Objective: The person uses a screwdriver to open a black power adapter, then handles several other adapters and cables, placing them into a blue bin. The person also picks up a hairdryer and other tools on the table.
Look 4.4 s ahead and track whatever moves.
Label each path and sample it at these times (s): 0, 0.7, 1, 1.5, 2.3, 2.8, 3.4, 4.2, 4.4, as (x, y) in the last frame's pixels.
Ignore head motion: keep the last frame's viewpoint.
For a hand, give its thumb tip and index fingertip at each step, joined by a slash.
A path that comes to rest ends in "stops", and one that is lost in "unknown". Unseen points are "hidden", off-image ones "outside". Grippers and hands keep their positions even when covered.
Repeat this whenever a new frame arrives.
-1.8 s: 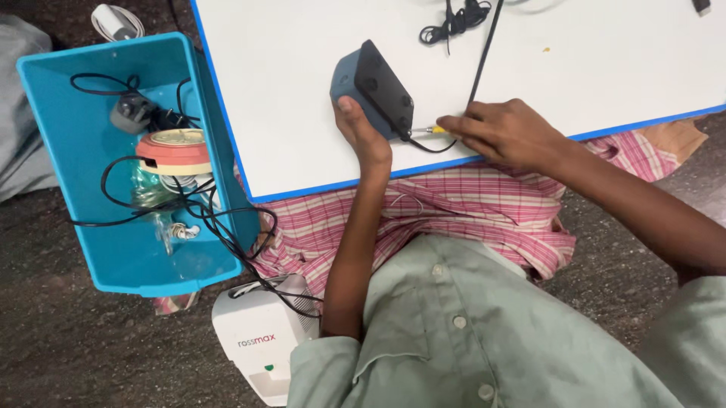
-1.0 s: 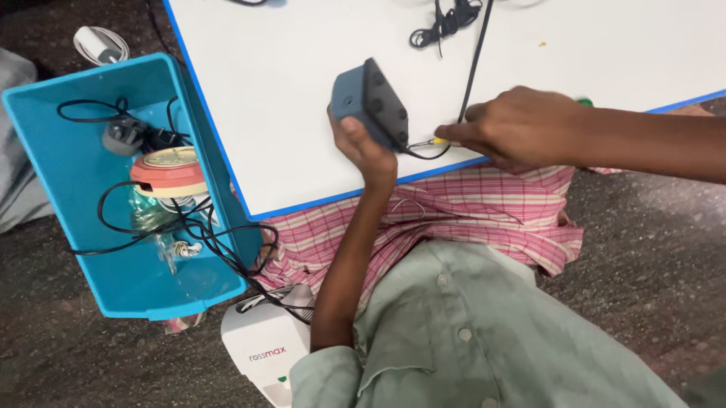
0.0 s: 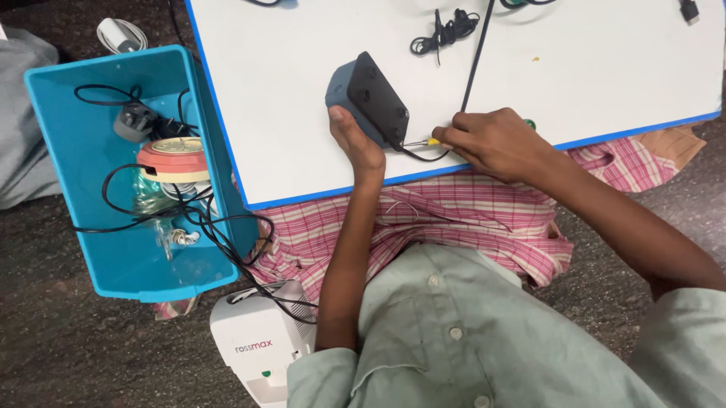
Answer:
blue-gray and black power adapter: (369, 99) (367, 102) (363, 103) (394, 113) (377, 90) (379, 94) (380, 87) (384, 99) (412, 107)
green-handled screwdriver: (436, 141) (476, 127) (484, 139) (495, 177) (426, 141) (458, 151) (436, 142) (431, 159) (496, 204)
left hand: (331, 110)/(357, 89) (334, 114)/(358, 91) (332, 113)/(357, 91) (358, 101)/(378, 70) (336, 90)/(369, 68) (337, 97)/(363, 69) (337, 91)/(367, 64) (358, 103)/(383, 89) (390, 112)/(399, 76)
right hand: (447, 149)/(438, 136) (460, 142)/(434, 126) (463, 153)/(438, 133) (454, 148)/(445, 168) (437, 150)/(434, 135) (465, 161)/(461, 143) (448, 153)/(441, 136) (452, 174)/(449, 174) (448, 187)/(439, 195)

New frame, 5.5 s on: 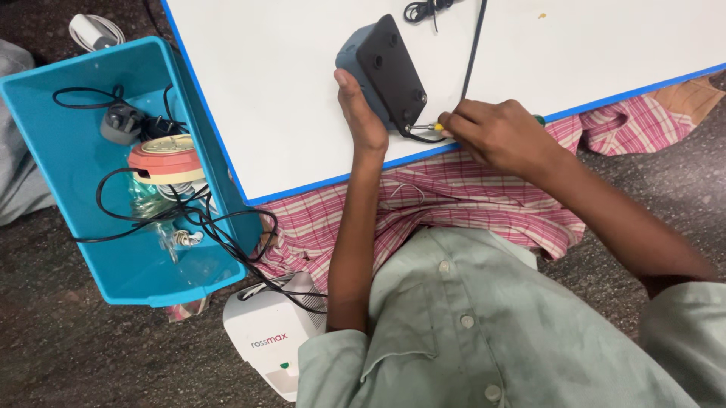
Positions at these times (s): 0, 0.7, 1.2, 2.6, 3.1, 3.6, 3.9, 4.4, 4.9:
blue-gray and black power adapter: (382, 73) (395, 92) (387, 77) (381, 78) (382, 74) (380, 76) (380, 76) (386, 94) (398, 85)
green-handled screwdriver: (441, 127) (483, 162) (455, 135) (482, 112) (484, 110) (483, 109) (496, 113) (508, 150) (499, 96)
left hand: (336, 77)/(371, 49) (369, 99)/(388, 68) (351, 78)/(375, 54) (337, 86)/(368, 56) (336, 86)/(364, 55) (334, 90)/(363, 60) (336, 84)/(363, 83) (356, 105)/(373, 71) (363, 90)/(382, 62)
right hand: (451, 137)/(446, 119) (444, 160)/(448, 167) (459, 151)/(452, 136) (452, 130)/(445, 119) (451, 127)/(446, 115) (453, 125)/(446, 114) (471, 127)/(448, 108) (443, 143)/(466, 157) (479, 113)/(483, 102)

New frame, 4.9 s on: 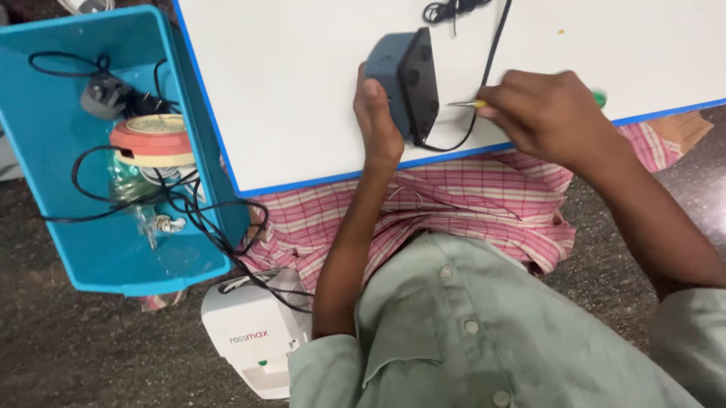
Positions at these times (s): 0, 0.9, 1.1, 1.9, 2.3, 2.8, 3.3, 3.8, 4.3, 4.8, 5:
blue-gray and black power adapter: (405, 85) (407, 104) (452, 96) (392, 48) (390, 48) (391, 48) (390, 51) (396, 60) (351, 86) (341, 116) (347, 128)
green-handled screwdriver: (510, 102) (511, 187) (513, 188) (496, 110) (493, 111) (493, 109) (501, 105) (450, 121) (469, 157) (472, 204) (480, 198)
left hand: (370, 89)/(389, 60) (403, 109)/(392, 69) (447, 119)/(440, 65) (346, 40)/(380, 16) (342, 42)/(377, 17) (341, 43)/(377, 17) (344, 48)/(377, 21) (371, 60)/(397, 51) (294, 96)/(322, 51) (280, 179)/(311, 104) (306, 200)/(309, 113)
right hand: (490, 119)/(493, 107) (460, 179)/(462, 181) (462, 176)/(466, 189) (445, 121)/(461, 114) (445, 121)/(460, 114) (445, 120)/(461, 113) (455, 118)/(463, 108) (456, 132)/(467, 135) (467, 163)/(460, 168) (427, 192)/(438, 179) (429, 182)/(438, 174)

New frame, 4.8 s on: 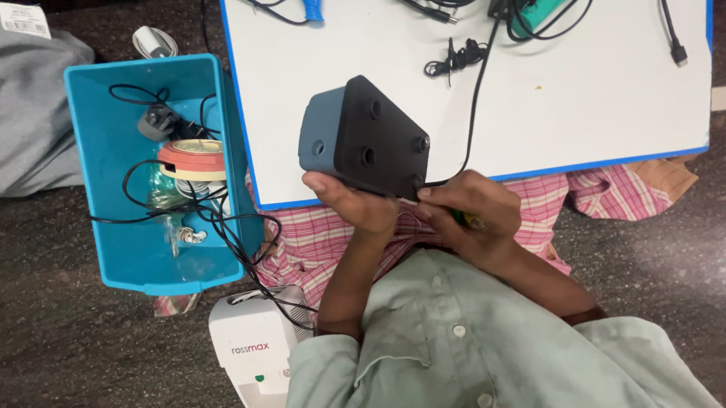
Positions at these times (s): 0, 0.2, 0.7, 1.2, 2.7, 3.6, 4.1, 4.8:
blue-gray and black power adapter: (363, 138) (366, 146) outside outside (354, 3) stops
green-handled screwdriver: (459, 215) (471, 214) (492, 257) (430, 242) (515, 108) (513, 115) (515, 109) (577, 105)
left hand: (307, 177)/(341, 124) (326, 193)/(339, 130) (400, 11)/outside (368, 16)/outside (180, 177)/(166, 181) (160, 171)/(154, 173) (204, 211)/(186, 199) outside
right hand: (424, 204)/(434, 190) (427, 197)/(434, 189) (478, 236)/(471, 223) (413, 253)/(411, 193) (515, 148)/(523, 125) (524, 147)/(526, 131) (520, 142)/(533, 118) (548, 138)/(561, 120)

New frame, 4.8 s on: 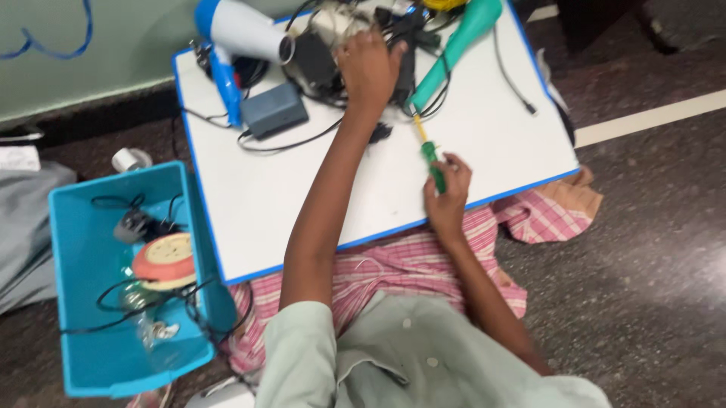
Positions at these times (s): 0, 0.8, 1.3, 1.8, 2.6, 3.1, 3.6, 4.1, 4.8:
green-handled screwdriver: (430, 153) (420, 158) (410, 156) (421, 153) stops
black USB cable: (530, 108) (530, 108) (530, 108) (530, 108) (507, 112) (496, 120) (492, 96) (511, 112) (489, 104)
left hand: (400, 47)/(377, 29) (447, 67)/(455, 40) (435, 72)/(431, 42) (436, 75)/(432, 45) (436, 69)/(442, 48) (409, 163)/(417, 145) (414, 161)/(416, 141) (423, 161)/(429, 144) (421, 143)/(425, 133)
right hand: (433, 181)/(436, 166) (413, 184)/(416, 175) (419, 179)/(421, 171) (516, 128)/(523, 117) (510, 120)/(510, 114) (505, 136)/(498, 131) (493, 109)/(493, 105) (503, 112)/(505, 105) (455, 129)/(456, 127)

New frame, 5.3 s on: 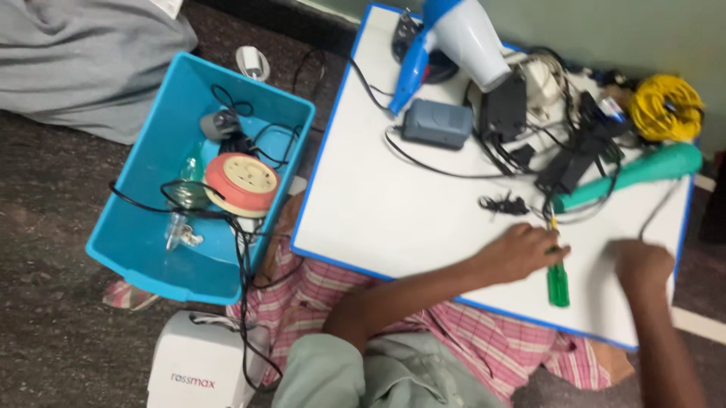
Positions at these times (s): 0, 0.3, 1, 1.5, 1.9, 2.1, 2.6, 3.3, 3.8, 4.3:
green-handled screwdriver: (556, 263) (556, 263) (577, 268) (570, 264) (568, 262) (571, 264) (569, 266) (568, 282) (581, 282) (586, 285)
pink and cream extension cord reel: (242, 184) (242, 184) (242, 184) (242, 184) (242, 184) (242, 184) (242, 184) (266, 177) (211, 158) (275, 185)
gray plug with black cord: (220, 125) (220, 125) (220, 125) (220, 125) (249, 115) (248, 113) (242, 135) (257, 136) stops
black USB cable: (641, 238) (650, 265) hidden hidden hidden hidden hidden (663, 299) stops
left hand: (546, 258)/(567, 250) (559, 256)/(576, 251) (410, 138)/(405, 123) (282, 151)/(258, 146) (248, 145)/(238, 139) (221, 118)/(217, 111) (203, 135)/(202, 136) (275, 194)/(280, 184) (174, 173)/(167, 144) (271, 163)/(261, 142)
right hand: (628, 249)/(626, 250) (622, 282)/(629, 274) (570, 289)/(585, 285) (558, 293)/(576, 284) (562, 286)/(579, 283) (564, 285)/(581, 282) (559, 292)/(575, 285) (557, 301)/(573, 292) (563, 303)/(579, 296) (573, 302)/(590, 294)

